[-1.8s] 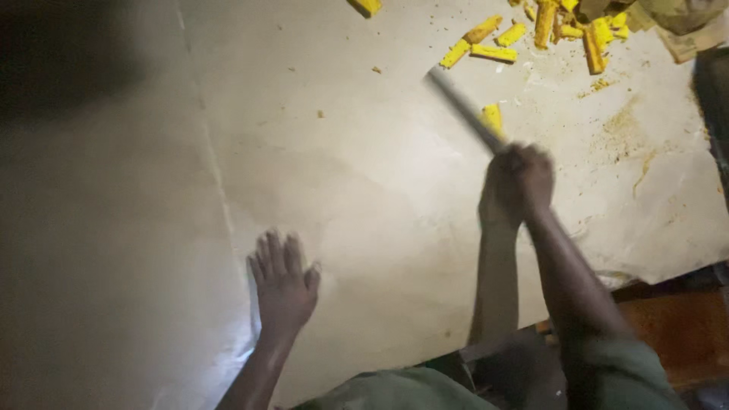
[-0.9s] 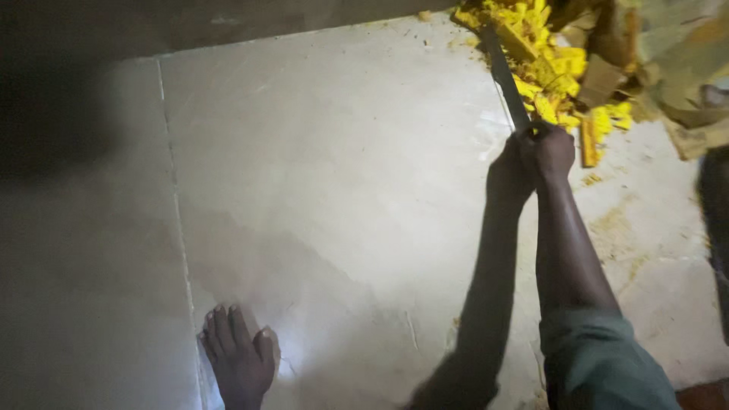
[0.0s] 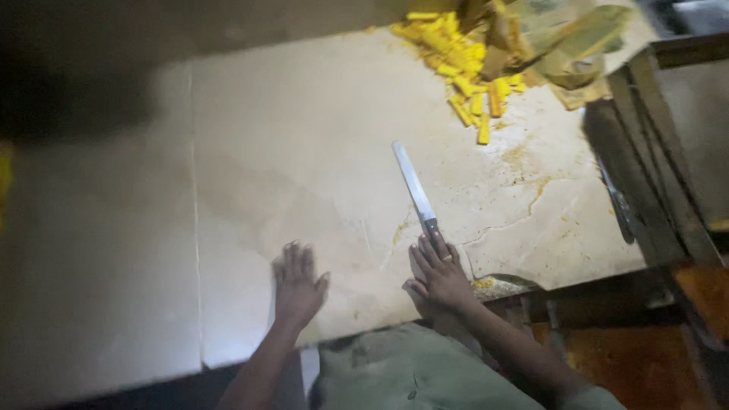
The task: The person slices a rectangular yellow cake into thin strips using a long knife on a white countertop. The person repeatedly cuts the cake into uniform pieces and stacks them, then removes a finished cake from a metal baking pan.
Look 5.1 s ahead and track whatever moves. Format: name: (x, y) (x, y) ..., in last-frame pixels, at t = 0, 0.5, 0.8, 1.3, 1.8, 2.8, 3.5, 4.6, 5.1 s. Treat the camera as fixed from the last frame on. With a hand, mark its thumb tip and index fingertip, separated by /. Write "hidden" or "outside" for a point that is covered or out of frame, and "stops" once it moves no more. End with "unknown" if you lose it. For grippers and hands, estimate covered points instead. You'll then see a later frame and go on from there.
long knife with rounded tip and riveted black handle: (421, 205) (415, 200) (415, 200) (415, 200) (415, 200) (370, 257) (516, 129) (500, 148) (500, 148)
rectangular metal baking pan: (632, 370) (632, 370) (632, 370) (632, 370) (632, 370) (632, 370) (632, 370) (599, 354) (702, 365)
golden-brown rectangular cake: (632, 372) (632, 372) (632, 372) (632, 372) (632, 372) (632, 372) (632, 372) (600, 351) (532, 308)
pile of yellow cake trimmings: (461, 63) (461, 63) (461, 63) (461, 63) (461, 63) (461, 63) (500, 30) (457, 32) (457, 32)
left hand: (326, 277)/(305, 248) (348, 285)/(332, 253) (352, 281)/(336, 250) (356, 286)/(341, 254) (360, 295)/(348, 259) (312, 205)/(298, 181) (365, 182)/(360, 165) (393, 226)/(378, 203) (415, 231)/(404, 200)
right hand: (412, 283)/(417, 248) (416, 269)/(409, 236) (417, 262)/(411, 230) (423, 269)/(419, 237) (434, 274)/(432, 241) (397, 245)/(394, 236) (528, 145)/(526, 142) (542, 312)/(550, 312) (708, 330)/(710, 326)

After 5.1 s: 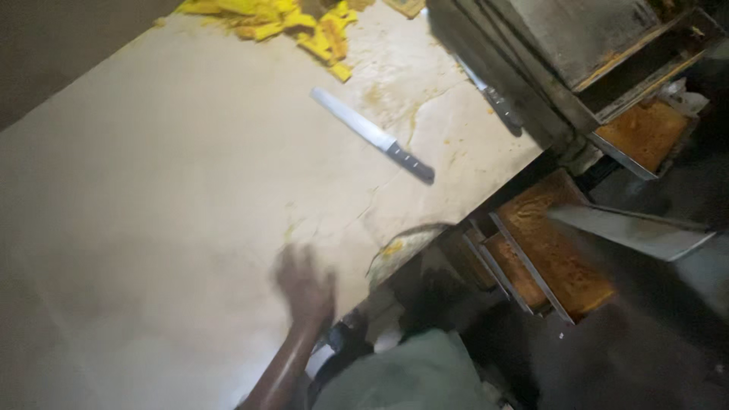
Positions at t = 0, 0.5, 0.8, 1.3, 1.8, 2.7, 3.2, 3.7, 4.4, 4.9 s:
long tapered knife with dark handle: (481, 87) (481, 87) (481, 87) (467, 89) (273, 186) (300, 69) (321, 148) (511, 216) (259, 352) (414, 252)
rectangular metal baking pan: (632, 233) outside (251, 297) (254, 300) (235, 285) (206, 270) (229, 252) (260, 253) (234, 286) (231, 288)
golden-brown rectangular cake: (491, 237) (378, 259) (255, 282) (263, 299) (264, 269) (251, 259) (266, 252) (291, 254) (266, 265) (266, 268)
left hand: (334, 271)/(307, 246) outside/(245, 357) (305, 326)/(290, 320) (337, 335)/(332, 328) (194, 293)/(167, 292) (185, 285)/(171, 278) (204, 275)/(176, 267) (201, 261)/(204, 250) (192, 318)/(180, 316) (194, 320)/(187, 318)
right hand: (622, 235)/(623, 227) (485, 215)/(468, 200) (417, 162)/(417, 144) (478, 118)/(472, 109) (314, 212)/(292, 192) (288, 145)/(291, 150) (338, 156)/(310, 137) (432, 203)/(416, 199) (250, 396)/(246, 389) (417, 281)/(412, 268)

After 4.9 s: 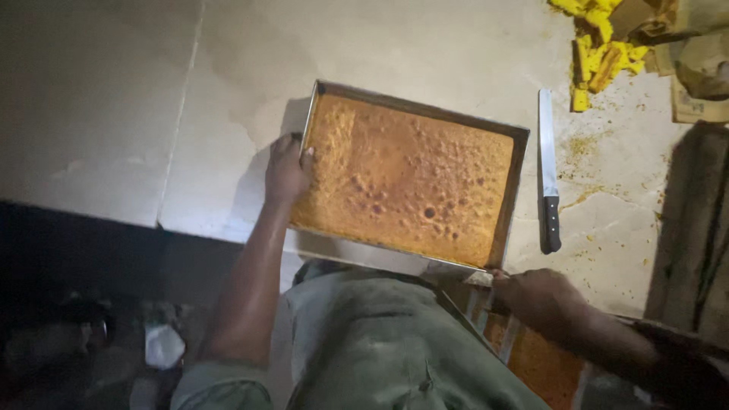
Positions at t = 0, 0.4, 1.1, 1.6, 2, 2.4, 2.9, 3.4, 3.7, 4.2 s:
long tapered knife with dark handle: (547, 294) (451, 220) (565, 174) (623, 151) outside outside outside outside outside hidden
rectangular metal baking pan: (408, 178) (446, 191) (459, 168) (438, 178) (440, 177) (447, 165) (429, 178) (468, 176) (518, 146) (665, 209)
golden-brown rectangular cake: (406, 179) (443, 189) (454, 170) (432, 177) (440, 177) hidden hidden hidden (476, 233) (476, 233)
left hand: (308, 153)/(301, 144) (341, 176)/(328, 155) (363, 89)/(364, 89) (339, 87)/(340, 82) (343, 114)/(332, 111) (285, 165)/(280, 145) (309, 158)/(310, 139) (356, 144)/(364, 126) (409, 104)/(404, 88) (488, 154)/(479, 133)
right hand: (501, 304)/(503, 292) (445, 247)/(436, 192) (356, 219)/(351, 184) (587, 191)/(597, 177) (547, 158)/(552, 164) (600, 206)/(601, 193) (533, 213)/(530, 209) (591, 191)/(579, 179) (637, 179)/(635, 155) outside

